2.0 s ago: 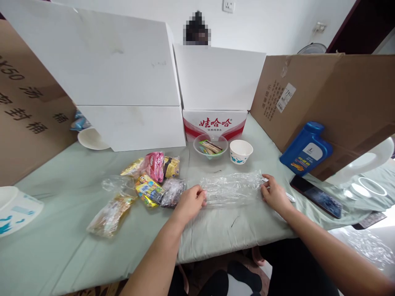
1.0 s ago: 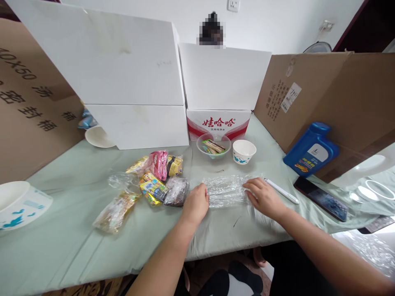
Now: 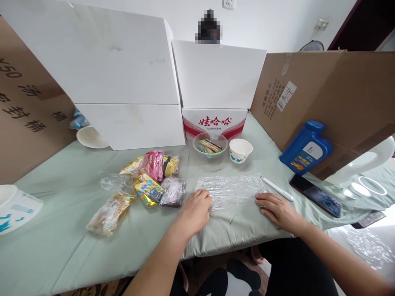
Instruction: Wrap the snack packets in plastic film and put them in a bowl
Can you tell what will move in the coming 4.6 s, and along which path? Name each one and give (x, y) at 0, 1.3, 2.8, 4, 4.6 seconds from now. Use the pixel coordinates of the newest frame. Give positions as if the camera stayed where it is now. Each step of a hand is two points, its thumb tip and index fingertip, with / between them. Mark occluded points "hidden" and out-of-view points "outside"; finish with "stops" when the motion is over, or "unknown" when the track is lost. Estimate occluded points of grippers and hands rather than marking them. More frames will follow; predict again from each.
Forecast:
clear plastic film sheet: (231, 192) (237, 199) (231, 196) (228, 194) (226, 191)
left hand: (205, 209)/(210, 211) (213, 197)/(214, 193) (233, 237)/(242, 213) (225, 205)/(230, 206) (223, 205)/(227, 188)
right hand: (261, 210)/(254, 202) (261, 195)/(262, 195) (226, 183)/(223, 183) (229, 210)/(225, 200) (229, 186)/(227, 183)

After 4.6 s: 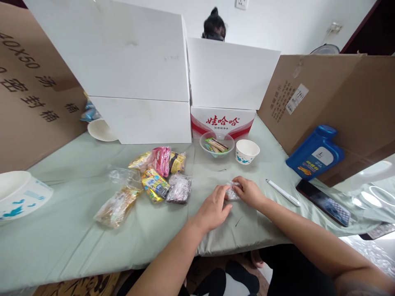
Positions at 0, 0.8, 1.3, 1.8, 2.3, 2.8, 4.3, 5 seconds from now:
clear plastic film sheet: (179, 188) (179, 188) (194, 182) (203, 183) (227, 193) (219, 191) (226, 182) (226, 182)
dark brown snack packet: (178, 189) (178, 189) (193, 181) (202, 184) (226, 194) (219, 193) (225, 187) (230, 187)
white pen-shaped cutter: (283, 192) (283, 192) (283, 192) (283, 192) (272, 185) (254, 194) (272, 189) (272, 189)
left hand: (228, 206)/(232, 189) (214, 195)/(216, 184) (189, 194)/(198, 189) (201, 194)/(200, 188) (215, 202)/(225, 192) (218, 202)/(219, 174) (211, 188)/(213, 180) (218, 225)/(220, 222)
right hand: (235, 187)/(232, 183) (232, 194)/(223, 191) (233, 191)/(228, 192) unknown

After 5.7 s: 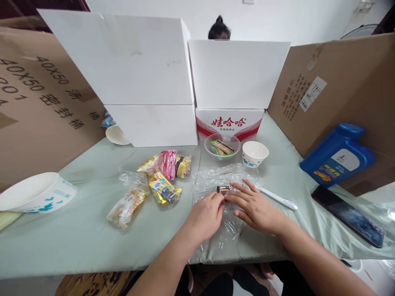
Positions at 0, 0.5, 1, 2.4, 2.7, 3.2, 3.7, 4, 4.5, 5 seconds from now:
clear plastic film sheet: (223, 206) (227, 202) (233, 206) (229, 195) (232, 211) (225, 206) (223, 204) (225, 203) (232, 204) (233, 202)
dark brown snack packet: (225, 191) (229, 194) (239, 160) (227, 143) stops
white pen-shaped cutter: (277, 198) (277, 198) (277, 198) (277, 198) (277, 198) (277, 198) (277, 198) (277, 198) (274, 190) (283, 192)
left hand: (221, 208)/(225, 208) (218, 209)/(217, 197) (221, 216)/(217, 197) (200, 229)/(205, 231) (200, 220)/(199, 222) (192, 198)/(194, 197) (192, 191)/(192, 188) (195, 185)/(195, 182) (231, 223)/(231, 198) (224, 226)/(223, 203)
right hand: (234, 210)/(227, 200) (238, 200)/(232, 186) (237, 168)/(240, 154) (275, 224)/(269, 228) (272, 220)/(267, 221) (257, 197)/(259, 185) (260, 195)/(258, 186) (259, 194)/(257, 189) (262, 196)/(260, 188) (255, 228)/(251, 211)

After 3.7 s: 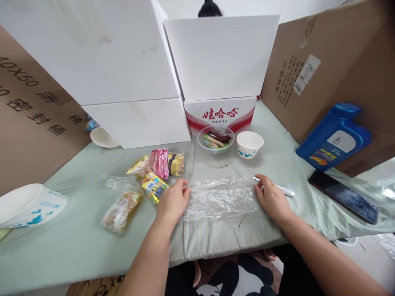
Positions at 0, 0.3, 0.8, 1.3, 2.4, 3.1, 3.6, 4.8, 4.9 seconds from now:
clear plastic film sheet: (221, 198) (223, 197) (230, 197) (230, 196) (225, 199) (226, 201) (229, 200) (222, 206) (224, 207)
white pen-shaped cutter: (279, 188) (279, 188) (268, 181) (276, 183) stops
left hand: (187, 189)/(188, 185) (189, 182)/(189, 179) (230, 216)/(228, 191) (223, 220)/(220, 197) (187, 196)/(188, 195) (203, 195)/(205, 191) (227, 209)/(227, 194) (208, 198)/(206, 185) (209, 198)/(207, 186)
right hand: (257, 185)/(255, 177) (256, 185)/(254, 180) (259, 187)/(257, 178) (253, 219)/(248, 202) (262, 188)/(259, 189) (250, 212)/(245, 204) (260, 209)/(257, 211) (243, 222)/(233, 210) (242, 228)/(233, 215)

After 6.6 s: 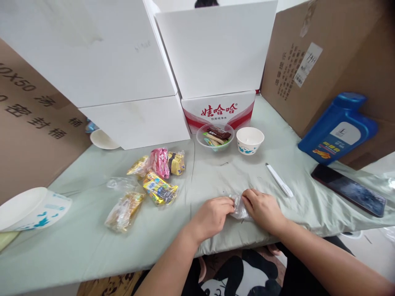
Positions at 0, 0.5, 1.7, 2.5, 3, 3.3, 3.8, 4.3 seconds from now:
yellow snack packets: (160, 189) (160, 189) (169, 189) (203, 191) (207, 188) (216, 188) stops
clear plastic film sheet: (160, 189) (160, 189) (169, 189) (203, 191) (207, 188) (216, 188) stops
white pen-shaped cutter: (280, 180) (280, 180) (280, 180) (280, 180) (266, 170) (263, 171) (258, 173) (275, 181)
left hand: (226, 208)/(237, 214) (229, 214)/(239, 216) (175, 196)/(181, 186) (196, 182)/(197, 179) (218, 190)/(221, 191) (206, 184)/(210, 181) (198, 183)/(198, 178) (219, 202)/(222, 201)
right hand: (244, 196)/(245, 199) (246, 194)/(246, 195) (241, 209)/(230, 212) (244, 136)/(244, 139) (270, 174)/(264, 168) (236, 191)/(223, 184) (260, 175)/(258, 172) (237, 194)/(232, 196)

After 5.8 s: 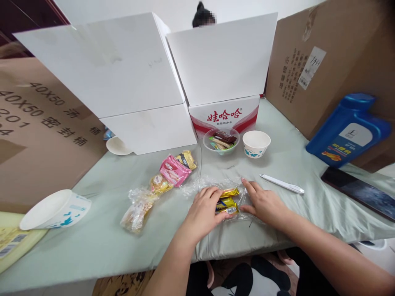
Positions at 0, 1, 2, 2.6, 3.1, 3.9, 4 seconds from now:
yellow snack packets: (227, 202) (236, 212) (207, 140) (220, 142) stops
clear plastic film sheet: (222, 194) (216, 215) (206, 177) (223, 201) (231, 199) (232, 211) (232, 211)
left hand: (227, 212)/(227, 193) (206, 200)/(209, 186) (207, 200)/(210, 189) (207, 205)/(214, 187) (219, 218)/(222, 193) (222, 225)/(225, 198) (225, 210)/(226, 193)
right hand: (243, 204)/(240, 183) (245, 222)/(233, 207) (206, 146)/(203, 141) (256, 210)/(249, 216) (252, 195)/(247, 182) (247, 195)/(244, 183) (243, 216)/(236, 192)

